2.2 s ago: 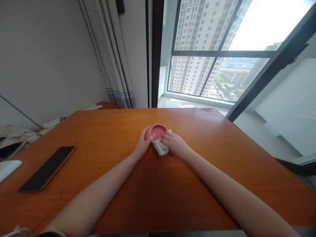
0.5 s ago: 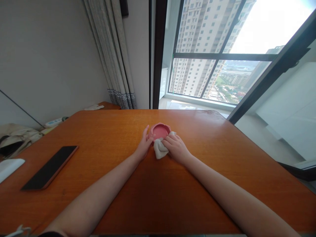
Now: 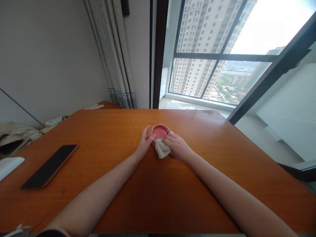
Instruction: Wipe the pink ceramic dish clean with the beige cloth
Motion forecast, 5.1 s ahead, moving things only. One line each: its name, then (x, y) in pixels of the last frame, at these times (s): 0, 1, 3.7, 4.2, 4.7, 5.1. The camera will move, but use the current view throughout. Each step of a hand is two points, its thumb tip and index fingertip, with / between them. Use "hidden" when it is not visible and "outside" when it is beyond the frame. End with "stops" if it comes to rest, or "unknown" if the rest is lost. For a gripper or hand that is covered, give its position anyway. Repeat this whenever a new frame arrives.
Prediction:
right hand: (165, 147)/(163, 145) (165, 145)/(163, 145) (162, 149)/(159, 143) (162, 150)/(155, 140) (166, 145)/(161, 142) (165, 146)/(161, 142)

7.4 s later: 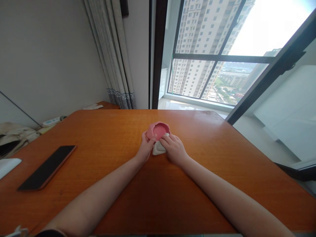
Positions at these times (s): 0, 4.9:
beige cloth: (159, 147) (174, 138)
right hand: (163, 144)/(158, 142) (170, 135)/(170, 128)

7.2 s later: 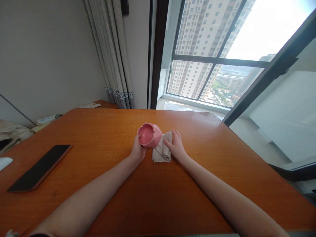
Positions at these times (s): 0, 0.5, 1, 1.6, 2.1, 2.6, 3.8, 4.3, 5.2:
pink ceramic dish: (150, 136) (168, 137) (199, 131) (201, 132) hidden hidden (201, 132) stops
beige cloth: (162, 148) (165, 153) (165, 149) (165, 149) (165, 149) (164, 150) (149, 139) stops
left hand: (142, 133)/(147, 131) (157, 140)/(159, 133) (164, 156)/(164, 152) (164, 156)/(165, 157) (163, 155)/(163, 154) (162, 151)/(159, 152) (131, 134)/(126, 137) (130, 133)/(128, 137) (131, 137)/(129, 128)
right hand: (164, 140)/(169, 131) (175, 133)/(172, 127) (207, 129)/(204, 127) (210, 130)/(206, 128) unknown

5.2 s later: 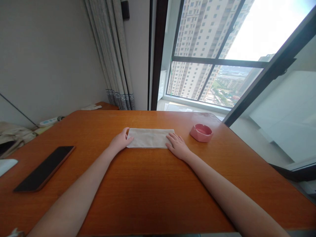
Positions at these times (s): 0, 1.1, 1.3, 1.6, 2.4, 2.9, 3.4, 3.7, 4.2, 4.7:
pink ceramic dish: (201, 133) (201, 133) (201, 133) (201, 133) (201, 133) (201, 133) (201, 133) (201, 133) (201, 133) (194, 130)
beige cloth: (150, 138) (154, 138) (155, 138) (160, 140) (222, 159) stops
left hand: (133, 138)/(130, 129) (164, 144)/(170, 138) (165, 143)/(167, 133) (161, 141)/(164, 138) (166, 152)/(167, 152) (161, 152)/(166, 150) (161, 152)/(166, 150) (161, 152)/(166, 149) (165, 152)/(162, 154) (166, 149)/(165, 149)
right hand: (167, 144)/(167, 137) (164, 146)/(162, 135) (170, 140)/(165, 133) (161, 152)/(162, 150) (188, 140)/(189, 137) (160, 151)/(151, 143) (160, 151)/(151, 143) (160, 151)/(151, 142) (195, 133)/(196, 124) (191, 137)/(194, 138)

